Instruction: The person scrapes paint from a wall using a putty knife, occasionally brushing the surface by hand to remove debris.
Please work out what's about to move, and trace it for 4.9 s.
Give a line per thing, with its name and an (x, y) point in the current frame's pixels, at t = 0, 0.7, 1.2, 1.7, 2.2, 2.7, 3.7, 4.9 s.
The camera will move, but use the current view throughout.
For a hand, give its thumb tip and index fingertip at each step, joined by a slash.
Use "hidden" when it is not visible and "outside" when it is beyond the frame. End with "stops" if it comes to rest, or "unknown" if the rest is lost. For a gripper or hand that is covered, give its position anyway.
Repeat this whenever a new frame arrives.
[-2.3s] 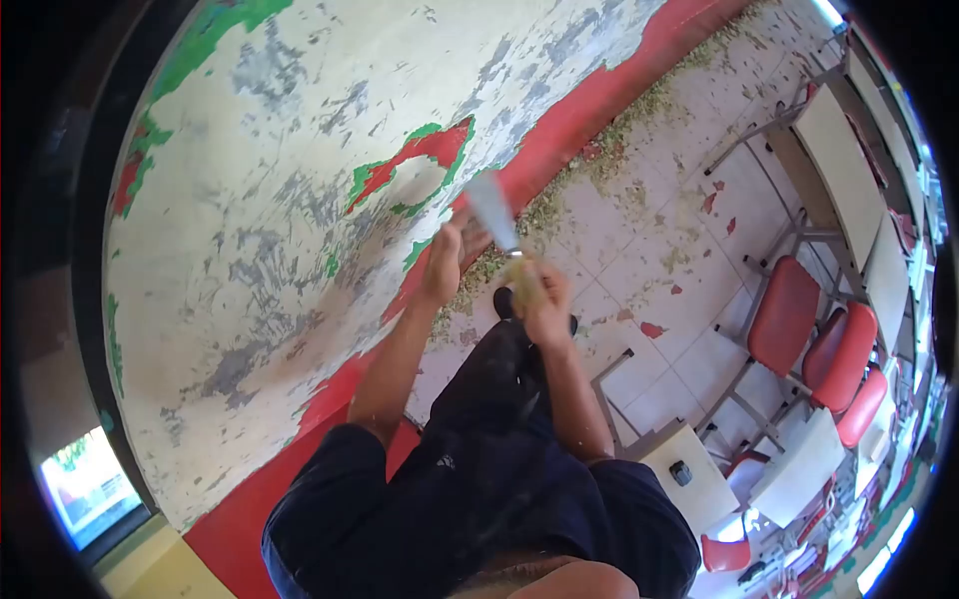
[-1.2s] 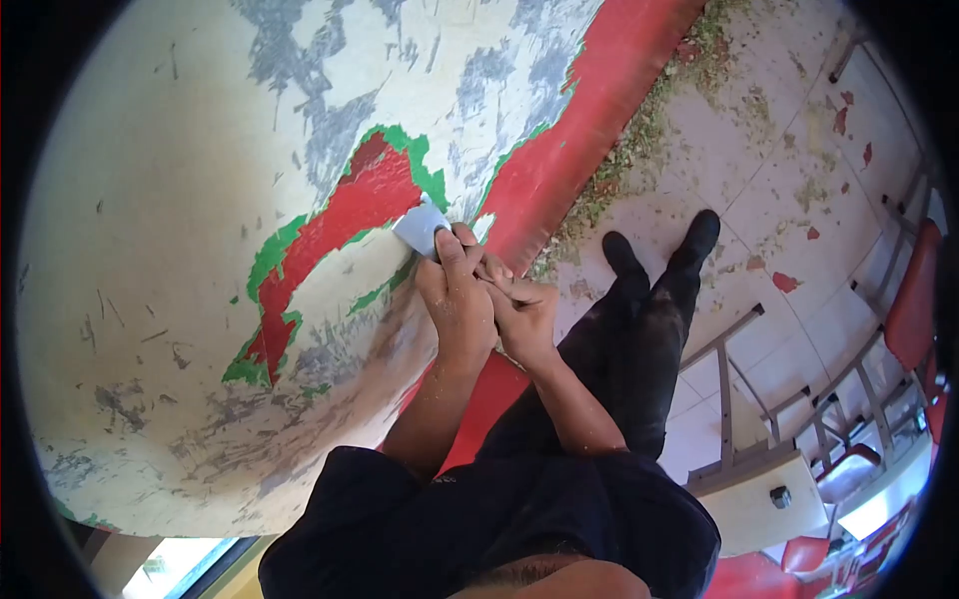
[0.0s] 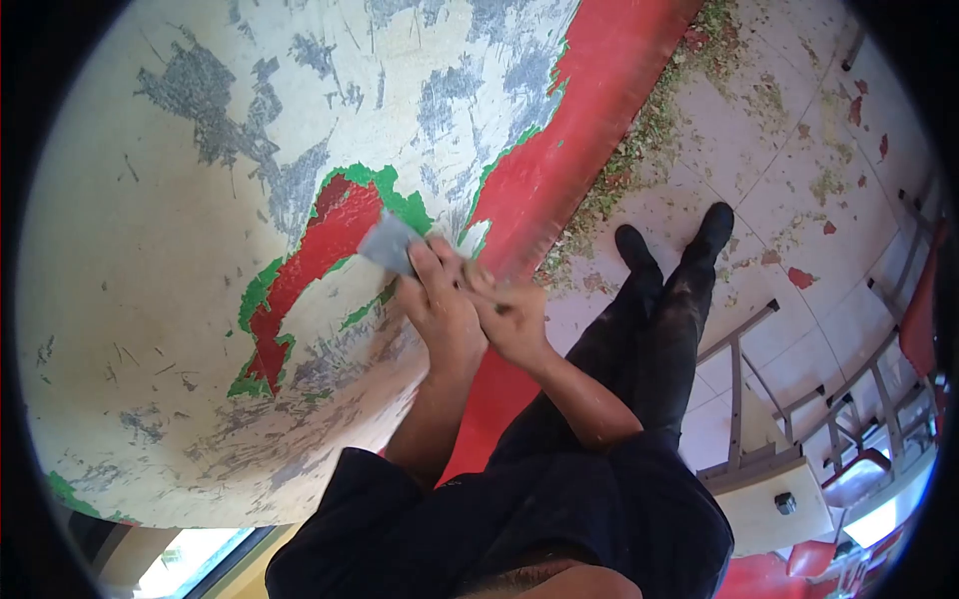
metal putty knife with yellowish handle: (427, 268) (426, 295) (428, 271) (428, 233) (418, 277) (417, 306) (418, 249) (398, 304)
left hand: (417, 243)/(448, 253) (413, 269)/(440, 278) (429, 243)/(456, 256) (429, 204)/(458, 222) (407, 244)/(441, 265) (411, 278)/(437, 290) (410, 213)/(439, 231) (380, 281)/(409, 291)
right hand: (473, 301)/(468, 285) (458, 319)/(452, 300) (471, 301)/(463, 284) (472, 274)/(468, 257) (456, 310)/(454, 293) (449, 336)/(446, 330) (456, 284)/(448, 272) (437, 334)/(435, 324)

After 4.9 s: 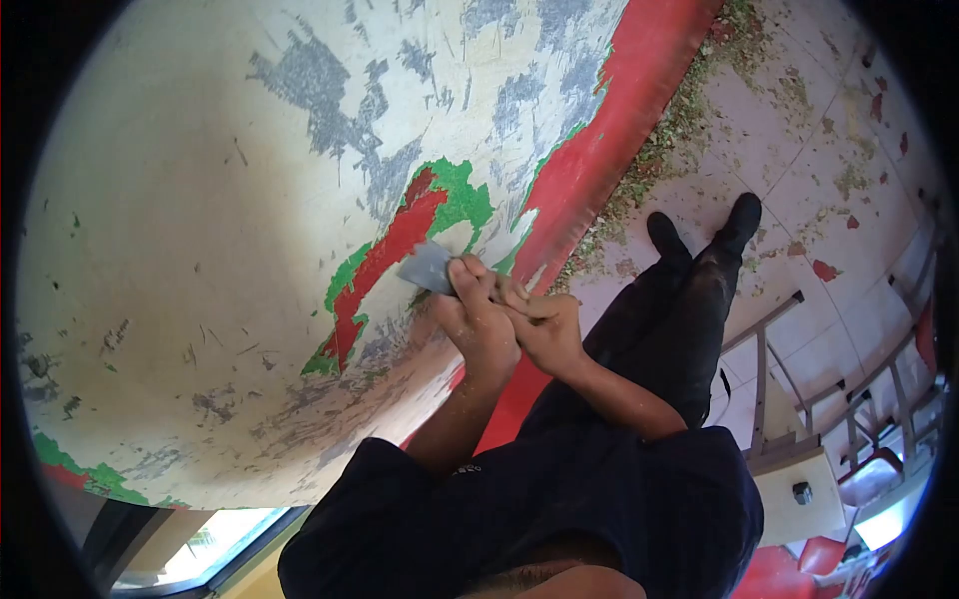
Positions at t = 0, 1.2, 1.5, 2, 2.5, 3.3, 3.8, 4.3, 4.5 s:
metal putty knife with yellowish handle: (465, 286) (472, 253) (457, 269) (496, 264) (471, 226) (479, 238) (494, 253) (483, 271) (478, 281)
left hand: (453, 264)/(478, 274) (470, 231)/(496, 245) (452, 245)/(480, 255) (499, 234)/(518, 249) (467, 199)/(497, 213) (477, 209)/(502, 225) (494, 219)/(518, 235) (479, 246)/(500, 255) (476, 261)/(496, 268)
right hand: (498, 314)/(495, 305) (510, 283)/(507, 285) (496, 298)/(491, 293) (523, 285)/(518, 272) (516, 269)/(510, 261) (518, 275)/(510, 262) (529, 276)/(518, 266) (520, 304)/(513, 290) (512, 315)/(505, 301)

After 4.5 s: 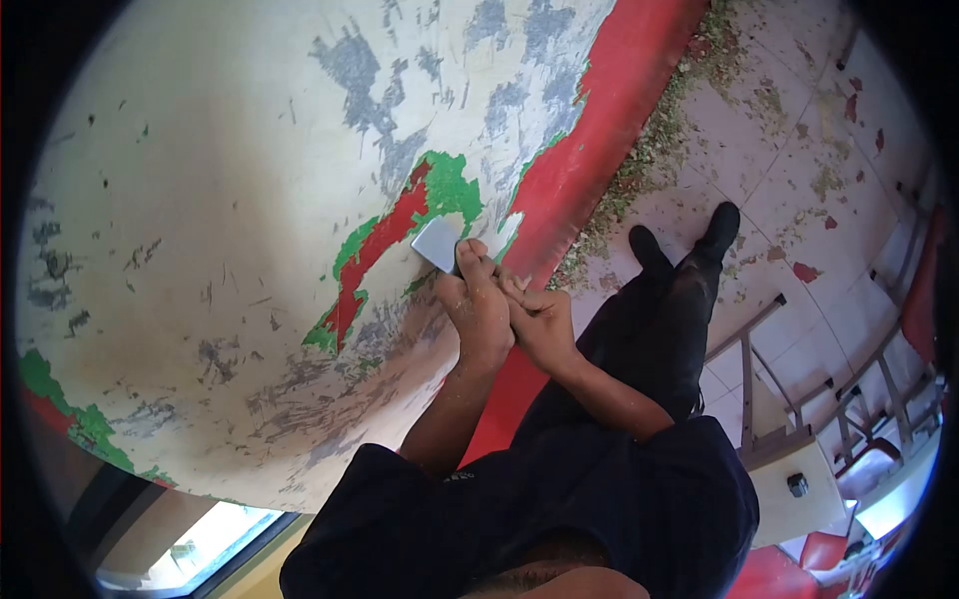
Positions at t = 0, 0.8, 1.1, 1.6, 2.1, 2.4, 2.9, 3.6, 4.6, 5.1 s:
metal putty knife with yellowish handle: (469, 267) (460, 277) (460, 269) (475, 272) (476, 261) (465, 250) (484, 248) (484, 254) (457, 220) (479, 247)
left hand: (468, 245)/(485, 253) (457, 242)/(476, 248) (460, 247)/(480, 256) (477, 254)/(495, 263) (473, 237)/(493, 245) (456, 220)/(477, 232) (476, 221)/(497, 230) (473, 223)/(494, 231) (447, 176)/(472, 185) (475, 215)/(494, 224)
right hand: (501, 300)/(494, 288) (493, 288)/(482, 292) (492, 290)/(487, 286) (509, 306)/(500, 294) (509, 288)/(500, 274) (503, 272)/(493, 254) (518, 275)/(510, 256) (516, 279)/(508, 260) (502, 249)/(493, 229) (518, 270)/(511, 250)

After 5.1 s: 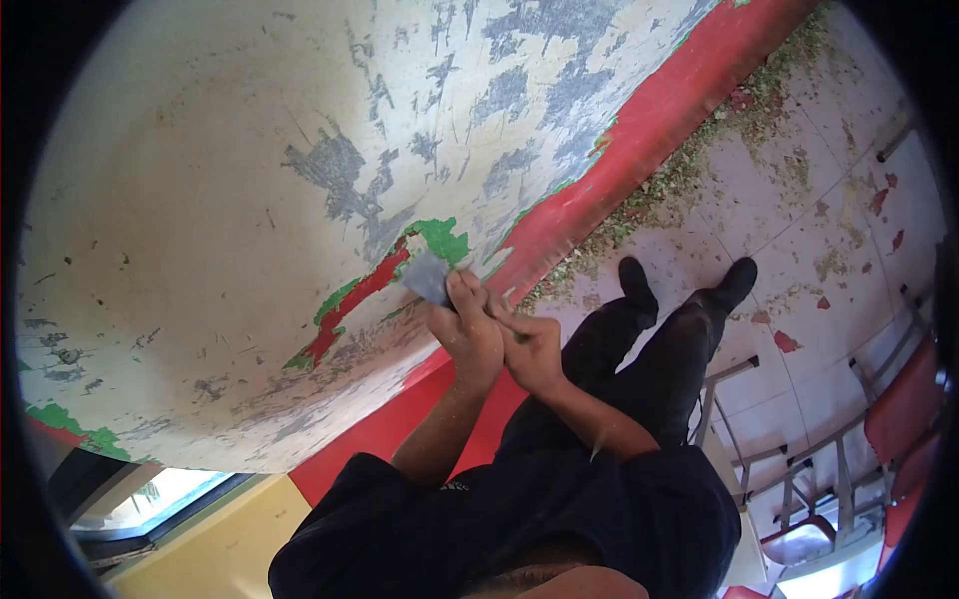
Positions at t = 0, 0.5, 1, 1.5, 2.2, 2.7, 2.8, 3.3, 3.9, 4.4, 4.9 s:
metal putty knife with yellowish handle: (457, 299) (449, 301) (437, 310) (436, 320) (430, 315) (432, 293) (435, 308) (444, 293) (464, 298) (461, 306) (458, 295)
left hand: (457, 275)/(474, 284) (444, 277)/(465, 287) (427, 286)/(448, 293) (429, 302)/(447, 308) (427, 292)/(449, 302) (422, 266)/(455, 275) (429, 284)/(457, 292) (440, 275)/(466, 289) (461, 272)/(485, 282) (461, 283)/(479, 290) (462, 272)/(481, 282)
right hand: (490, 323)/(488, 303) (484, 327)/(481, 308) (473, 333)/(468, 317) (469, 342)/(465, 327) (467, 337)/(464, 324) (471, 320)/(468, 303) (472, 335)/(468, 317) (480, 319)/(479, 301) (494, 323)/(492, 307) (486, 327)/(485, 312) (487, 321)/(483, 308)

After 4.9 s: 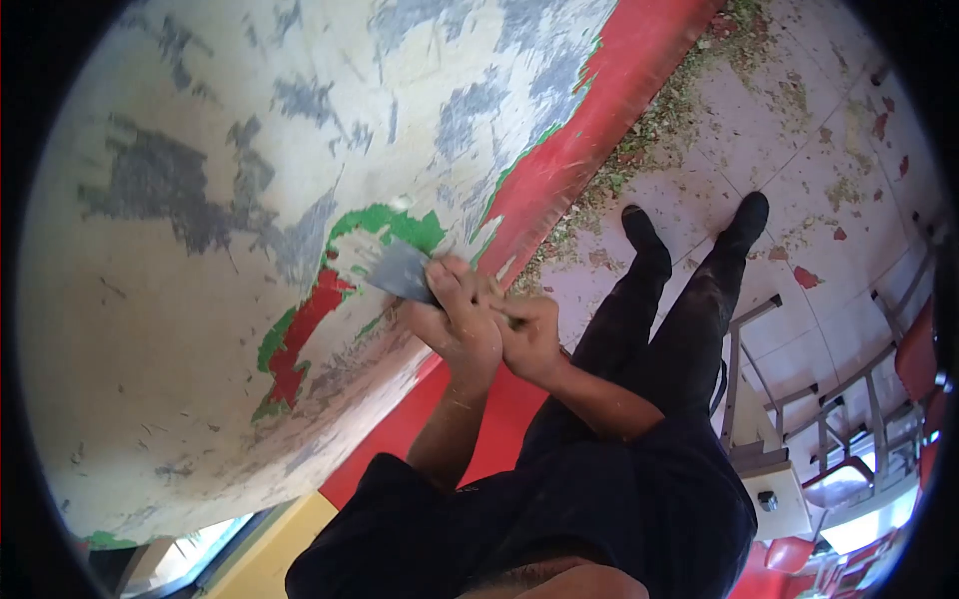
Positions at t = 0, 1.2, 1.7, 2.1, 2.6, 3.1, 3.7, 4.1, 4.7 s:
metal putty knife with yellowish handle: (439, 291) (417, 286) (417, 334) (365, 350) (461, 370) hidden hidden hidden hidden
left hand: (436, 264)/(463, 270) (413, 260)/(444, 265) (401, 319)/(430, 319) (338, 344)/(372, 342) (388, 395)/(392, 368) (304, 383)/(292, 378) (287, 410)/(279, 417) (332, 327)/(348, 316) (375, 392)/(365, 388)
right hand: (483, 313)/(476, 298) (469, 306)/(460, 289) (460, 349)/(451, 325) (429, 358)/(418, 335) (477, 377)/(476, 384) unknown

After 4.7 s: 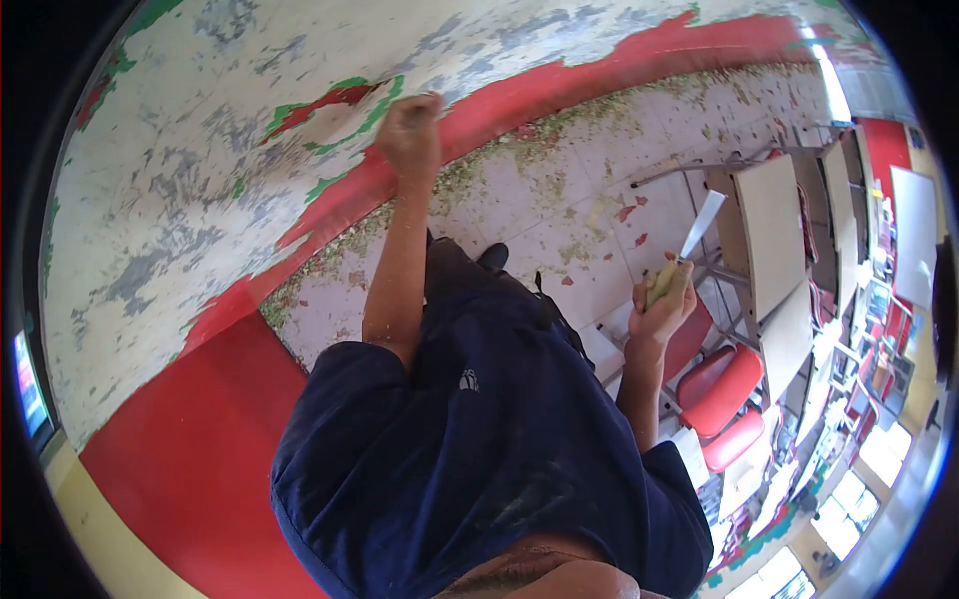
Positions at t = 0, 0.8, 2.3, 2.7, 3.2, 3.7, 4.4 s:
metal putty knife with yellowish handle: (682, 258) (675, 240) (399, 197) (267, 211) (255, 196) stops
left hand: (438, 101)/(430, 101) (321, 132)/(296, 125) (325, 213)/(335, 193) (244, 175)/(298, 178) (264, 170)/(284, 177) (261, 176)/(273, 190) (266, 179)/(273, 196)
right hand: (690, 266)/(667, 253) (683, 249)/(659, 239) (390, 221)/(403, 189) (264, 237)/(276, 202) (248, 233)/(259, 200) (250, 234)/(257, 206) (254, 236)/(260, 208)

